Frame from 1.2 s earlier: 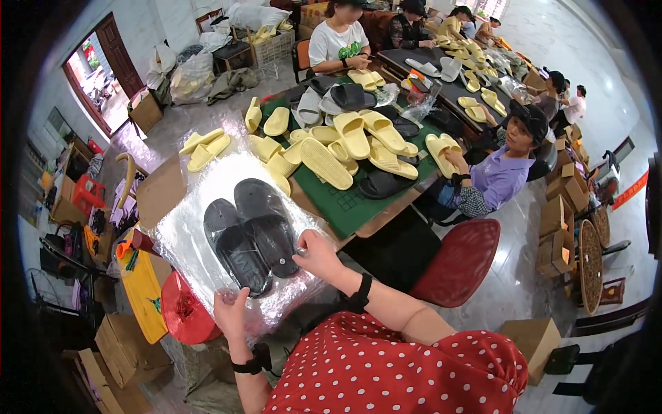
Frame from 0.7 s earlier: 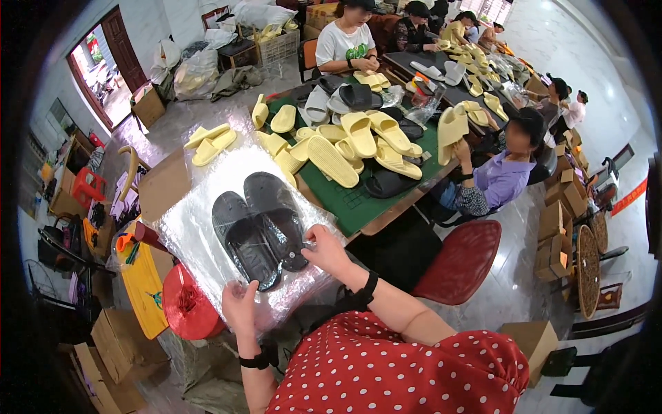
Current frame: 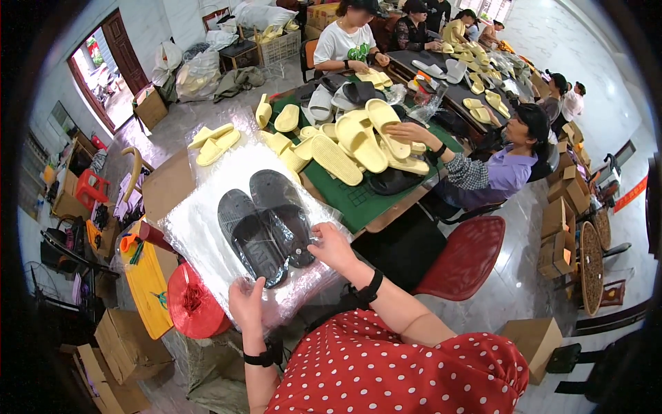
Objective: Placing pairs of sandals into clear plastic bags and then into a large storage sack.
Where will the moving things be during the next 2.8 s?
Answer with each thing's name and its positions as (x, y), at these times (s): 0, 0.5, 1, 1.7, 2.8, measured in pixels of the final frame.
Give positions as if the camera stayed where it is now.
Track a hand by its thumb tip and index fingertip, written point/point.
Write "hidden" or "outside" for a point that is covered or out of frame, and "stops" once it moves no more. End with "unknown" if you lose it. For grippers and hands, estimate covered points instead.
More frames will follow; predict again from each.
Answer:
pair of black sandals in a clear plastic bag: (266, 228) (266, 228) (266, 228) (259, 221) (234, 378)
left hand: (260, 280)/(245, 284) (260, 281)/(245, 283) (268, 277)/(248, 277) (259, 275)/(253, 261) (236, 383)/(242, 384)
right hand: (311, 247)/(316, 230) (312, 247)/(315, 231) (312, 245)/(315, 228) (304, 244)/(312, 214) (300, 251)/(296, 238)

